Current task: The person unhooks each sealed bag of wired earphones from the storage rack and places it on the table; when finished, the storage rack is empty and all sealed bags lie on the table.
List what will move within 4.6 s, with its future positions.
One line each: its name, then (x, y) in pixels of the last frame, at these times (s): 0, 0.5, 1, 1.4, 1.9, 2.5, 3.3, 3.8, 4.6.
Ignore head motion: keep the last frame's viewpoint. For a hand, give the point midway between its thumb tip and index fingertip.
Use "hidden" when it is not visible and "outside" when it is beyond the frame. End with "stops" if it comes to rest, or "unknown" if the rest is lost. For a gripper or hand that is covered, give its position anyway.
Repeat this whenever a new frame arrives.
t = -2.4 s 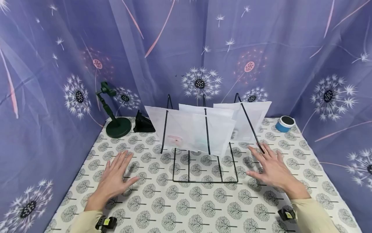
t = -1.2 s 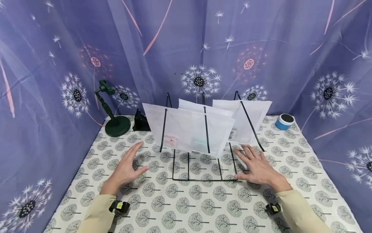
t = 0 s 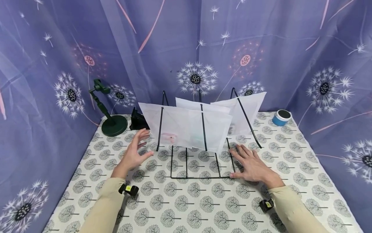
white sealed bag with pink earphones: (169, 125) (169, 125) (168, 125) (168, 126) (169, 127) (168, 129) (167, 133) (168, 135) (167, 141)
left hand: (151, 141) (155, 138) (159, 138) (160, 137) (160, 140) (161, 143) (159, 148) (159, 150) (159, 156)

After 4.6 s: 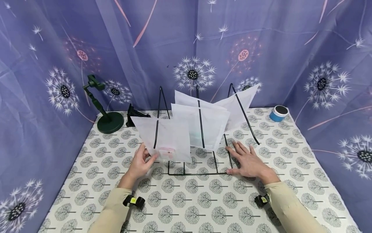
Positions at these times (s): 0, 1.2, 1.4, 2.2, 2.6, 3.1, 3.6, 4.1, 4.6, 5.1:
white sealed bag with pink earphones: (164, 138) (163, 146) (163, 147) (162, 149) (161, 150) (160, 151) (160, 156) (160, 158) (159, 164) (159, 168)
left hand: (156, 154) (156, 159) (155, 159) (154, 160) (152, 162) (152, 164) (151, 169) (152, 171) (153, 175) (153, 180)

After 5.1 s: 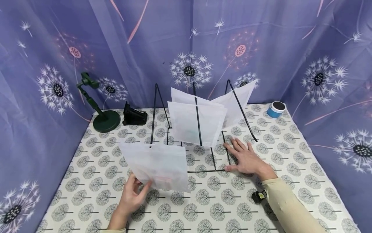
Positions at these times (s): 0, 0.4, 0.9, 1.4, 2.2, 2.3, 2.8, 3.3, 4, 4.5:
white sealed bag with pink earphones: (157, 166) (157, 169) (156, 176) (149, 172) (143, 157) (142, 155) (142, 149) (142, 147) (142, 149) (144, 152)
left hand: (150, 179) (150, 184) (149, 189) (140, 185) (135, 173) (134, 172) (133, 165) stops

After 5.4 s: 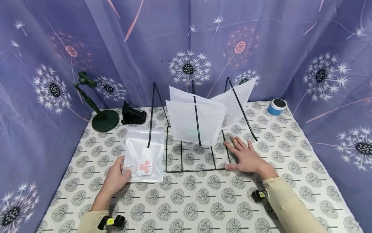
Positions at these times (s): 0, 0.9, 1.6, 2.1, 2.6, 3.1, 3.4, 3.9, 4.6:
left hand: (129, 163) (127, 165) (127, 164) (127, 161) (135, 158) (145, 154) (150, 150) (160, 146) (170, 141)

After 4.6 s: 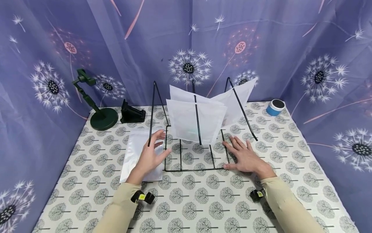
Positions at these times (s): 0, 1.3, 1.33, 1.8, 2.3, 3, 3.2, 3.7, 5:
left hand: (169, 140) (182, 133) (182, 133) (185, 133) (185, 133) (186, 137) (187, 138) (185, 138) (186, 143)

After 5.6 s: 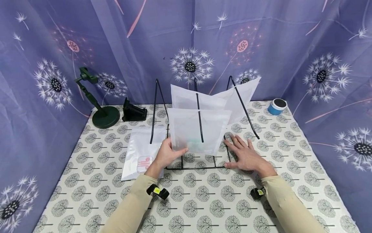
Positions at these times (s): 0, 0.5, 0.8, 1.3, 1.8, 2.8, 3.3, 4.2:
white sealed bag with green earphones: (198, 131) (198, 134) (198, 136) (198, 138) (198, 141) (199, 143) (200, 147) (200, 152)
left hand: (188, 144) (187, 146) (187, 149) (187, 149) (188, 152) (188, 155) (189, 159) (190, 162)

